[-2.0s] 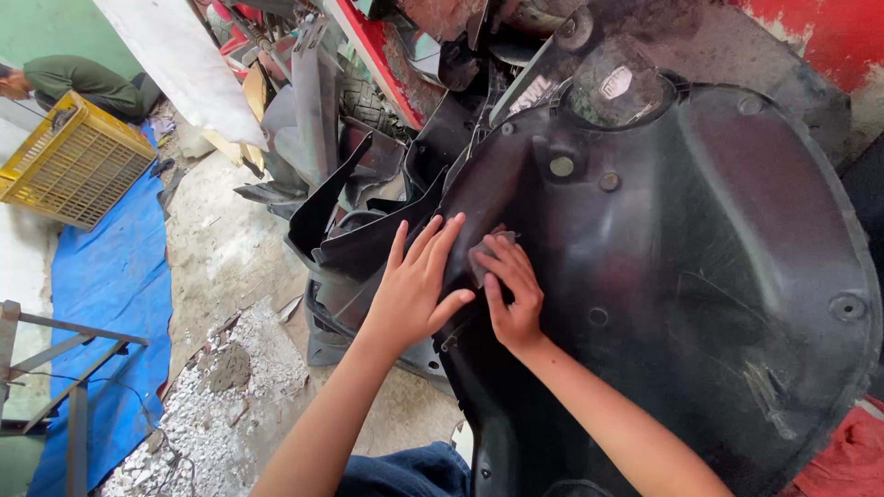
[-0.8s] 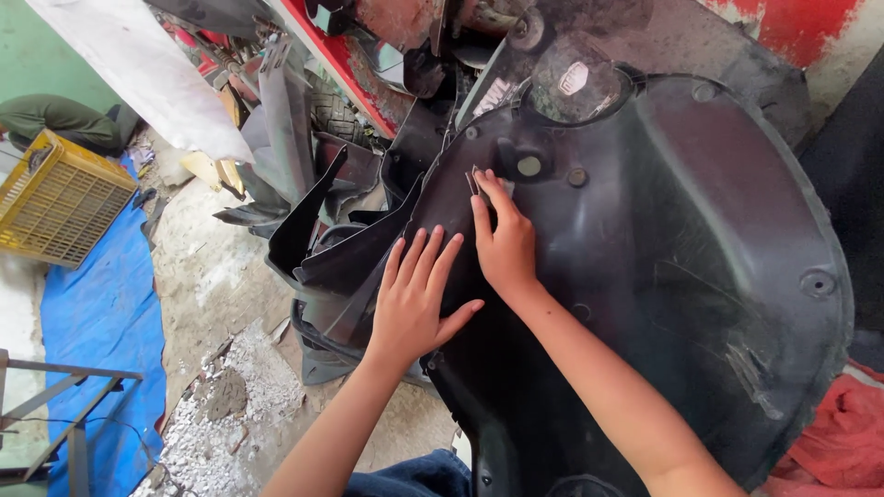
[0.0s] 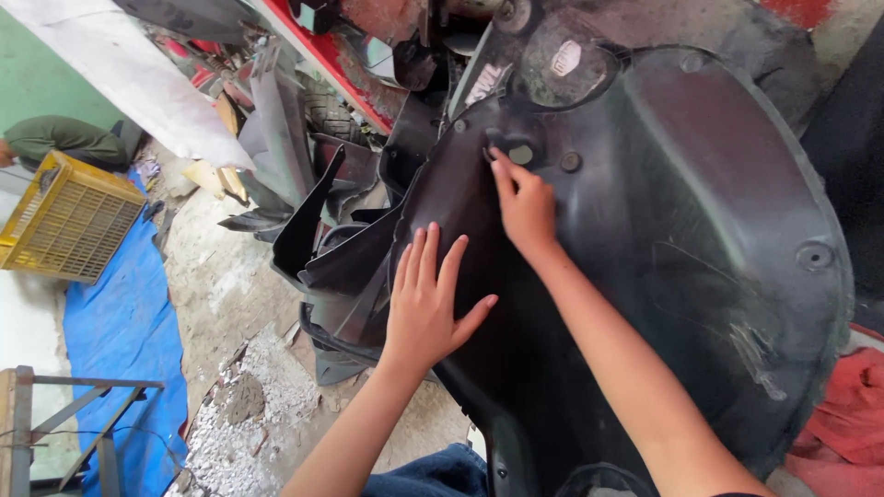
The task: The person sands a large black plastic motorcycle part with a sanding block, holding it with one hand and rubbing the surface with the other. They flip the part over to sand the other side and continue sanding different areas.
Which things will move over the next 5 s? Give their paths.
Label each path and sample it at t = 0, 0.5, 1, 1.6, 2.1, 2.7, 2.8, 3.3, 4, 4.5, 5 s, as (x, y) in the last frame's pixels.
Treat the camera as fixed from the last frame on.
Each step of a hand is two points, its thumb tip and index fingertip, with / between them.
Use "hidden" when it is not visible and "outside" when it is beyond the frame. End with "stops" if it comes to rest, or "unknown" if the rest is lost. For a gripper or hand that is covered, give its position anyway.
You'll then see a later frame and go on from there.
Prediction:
large black plastic motorcycle panel: (617, 269) (611, 269) (611, 272) (606, 271) (607, 273) (603, 270) (605, 271) (602, 276) (577, 280) (605, 276) (567, 343)
small piece of sandpaper: (493, 157) (477, 177) (495, 188) (472, 211) (494, 202) (488, 227) (507, 218) (554, 198) (550, 198) (568, 206) (538, 243)
left hand: (493, 296)/(459, 234) (498, 301)/(459, 236) (495, 298)/(457, 234) (482, 287)/(448, 231) (482, 285)/(446, 227) (466, 272)/(433, 224) (462, 271)/(435, 224) (463, 272)/(435, 220) (489, 187)/(441, 143) (489, 169)/(449, 114) (431, 236)/(380, 176)
right hand: (496, 164)/(495, 152) (470, 192)/(471, 168) (481, 200)/(481, 174) (459, 234)/(457, 203) (488, 214)/(486, 188) (474, 255)/(471, 226) (493, 244)/(490, 213) (529, 218)/(531, 197) (520, 219)/(526, 194) (541, 225)/(546, 203) (506, 270)/(503, 241)

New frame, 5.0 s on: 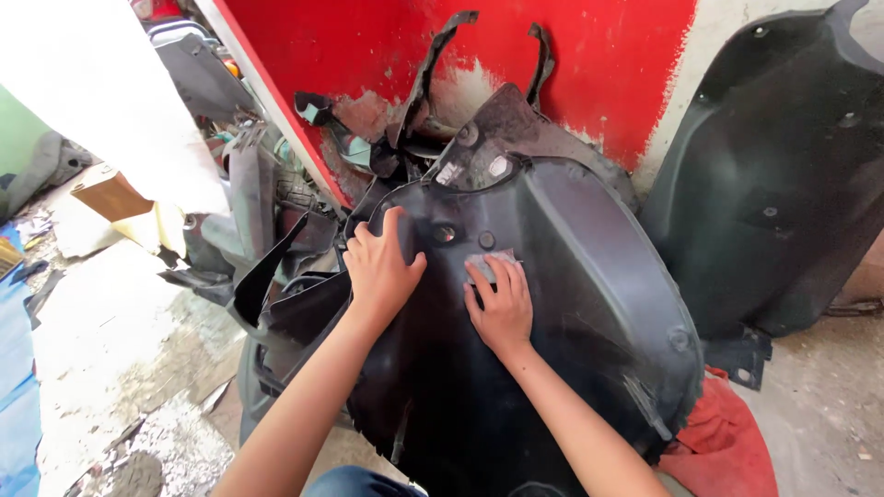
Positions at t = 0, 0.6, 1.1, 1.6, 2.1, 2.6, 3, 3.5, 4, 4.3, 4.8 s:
large black plastic motorcycle panel: (508, 331) (501, 336) (500, 346) (498, 351) (503, 365) (506, 344) (510, 333) (512, 330) (516, 328) (519, 327) (523, 324)
small piece of sandpaper: (490, 266) (482, 287) (458, 285) (447, 286) (473, 301) (482, 290) (484, 291) (472, 305) (479, 281) (455, 291) (517, 287)
left hand: (420, 256)/(396, 210) (411, 278)/(394, 197) (412, 290)/(397, 222) (421, 262)/(375, 176) (419, 319)/(383, 215) (421, 305)/(394, 215) (427, 295)/(405, 209) (421, 298)/(405, 217) (424, 301)/(418, 221) (427, 299)/(418, 219) (431, 298)/(424, 217)
right hand: (467, 286)/(469, 263) (460, 309)/(459, 286) (441, 295)/(471, 223) (429, 297)/(444, 227) (444, 310)/(471, 310) (475, 321)/(468, 287) (486, 328)/(470, 290) (463, 336)/(456, 307) (482, 310)/(465, 277) (459, 319)/(442, 288) (517, 314)/(501, 284)

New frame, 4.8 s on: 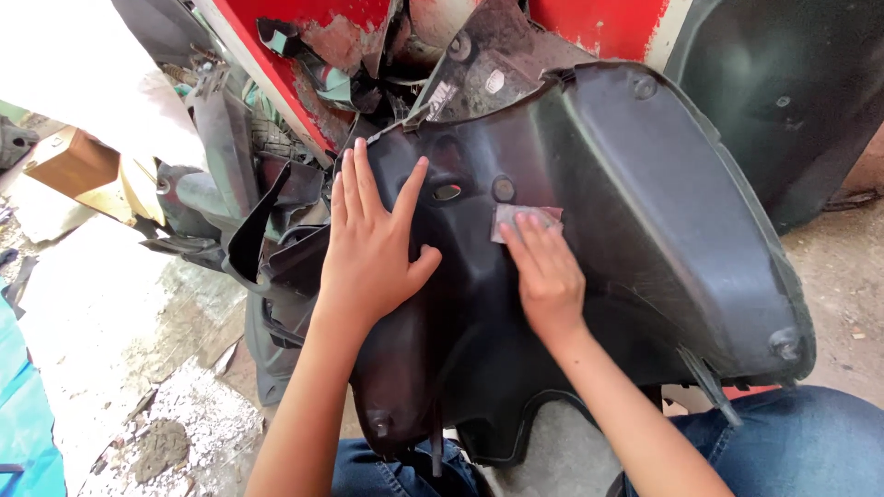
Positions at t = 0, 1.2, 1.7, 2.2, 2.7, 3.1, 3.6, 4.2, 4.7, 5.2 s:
small piece of sandpaper: (526, 224) (561, 223) (557, 221) (575, 211) (608, 148) (583, 155) (580, 100) (540, 152) (552, 136) (546, 122)
left hand: (435, 248)/(416, 155) (446, 240)/(435, 147) (454, 229)/(441, 137) stops
right hand: (528, 253)/(509, 223) (558, 253)/(547, 223) (570, 266)/(556, 226) (600, 260)/(584, 214) (621, 216)/(608, 159) (598, 209)/(592, 154) (596, 153)/(585, 100) (558, 192)/(545, 143) (549, 192)/(545, 149) (528, 166)/(531, 131)

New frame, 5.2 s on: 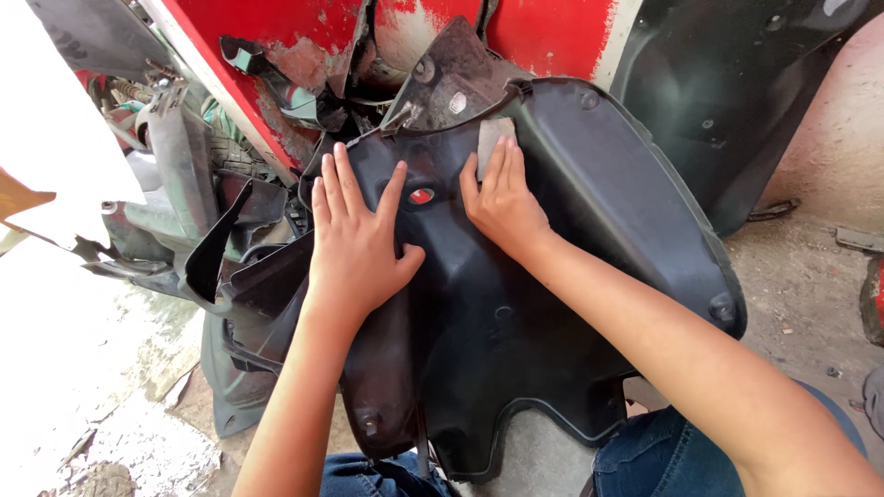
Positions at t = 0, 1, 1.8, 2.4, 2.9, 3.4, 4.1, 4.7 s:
small piece of sandpaper: (496, 142) (447, 158) (466, 164) (423, 161) (442, 157) (419, 173) (465, 186) (476, 161)
left hand: (415, 246)/(396, 158) (411, 251)/(396, 162) (413, 252)/(394, 159) (414, 253)/(395, 160) (412, 252)/(383, 157) (413, 252)/(376, 153) (411, 248)/(377, 152) (421, 249)/(390, 152)
right hand: (481, 182)/(483, 151) (466, 205)/(448, 162) (476, 205)/(470, 163) (445, 204)/(430, 163) (455, 192)/(446, 156) (441, 221)/(426, 176) (468, 227)/(462, 189) (478, 205)/(471, 167)

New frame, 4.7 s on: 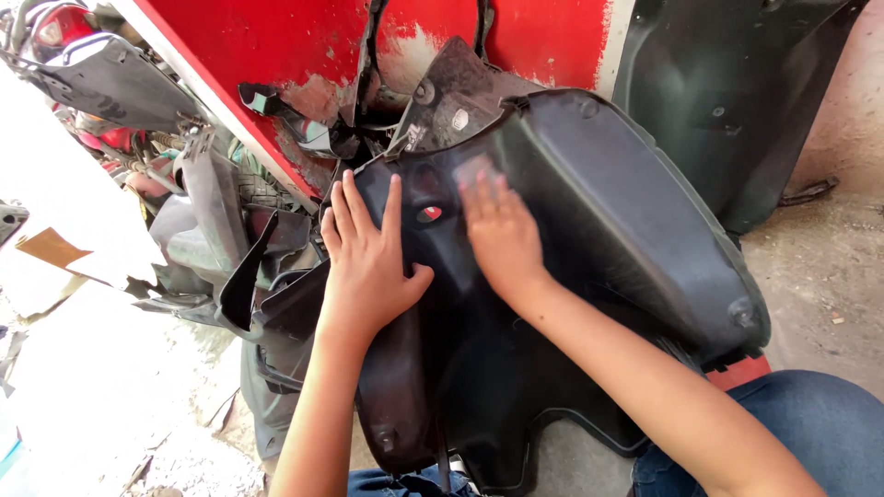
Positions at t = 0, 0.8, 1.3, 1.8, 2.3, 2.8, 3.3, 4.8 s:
large black plastic motorcycle panel: (522, 287) (519, 288) (520, 282) (509, 283) (498, 281) (499, 280) (505, 277) (508, 283)
small piece of sandpaper: (475, 175) (488, 175) (555, 179) (565, 195) (527, 183) (516, 134) (525, 147) (552, 219)
left hand: (425, 264)/(388, 175) (425, 263)/(385, 176) (422, 263)/(384, 173) (427, 253)/(402, 166) (427, 263)/(403, 171) (427, 263)/(402, 173) (430, 264)/(406, 172) (433, 265)/(408, 179)
right hand: (480, 217)/(471, 181) (506, 209)/(496, 172) (604, 171)/(550, 174) (580, 239)/(551, 198) (545, 228)/(515, 195) (515, 181)/(496, 151) (525, 188)/(511, 172) (571, 258)/(546, 233)

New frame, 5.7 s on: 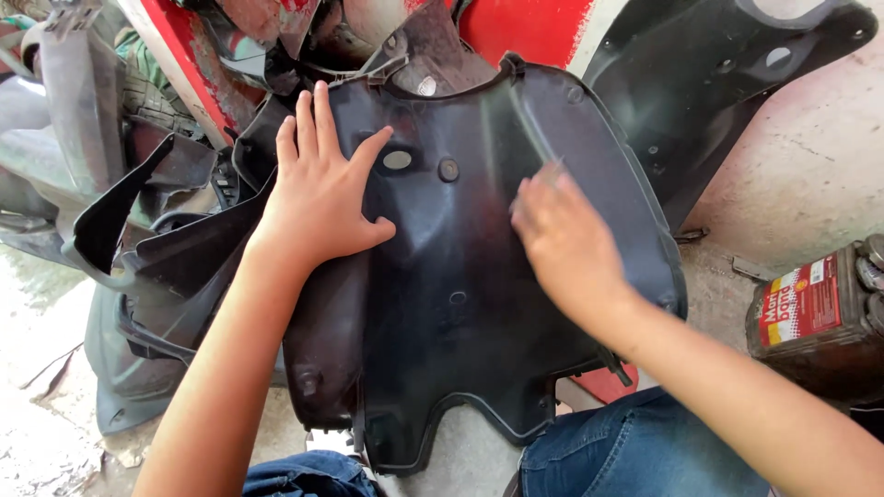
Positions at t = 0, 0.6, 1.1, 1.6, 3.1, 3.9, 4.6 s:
small piece of sandpaper: (540, 188) (574, 200) (551, 257) (579, 234) (594, 264) (567, 274) (566, 291)
right hand: (537, 236)/(525, 210) (552, 249)/(545, 225) (557, 285)/(546, 254) (558, 286)/(553, 266) (588, 310)/(576, 280) (571, 311)/(563, 290) (581, 330)/(572, 302)

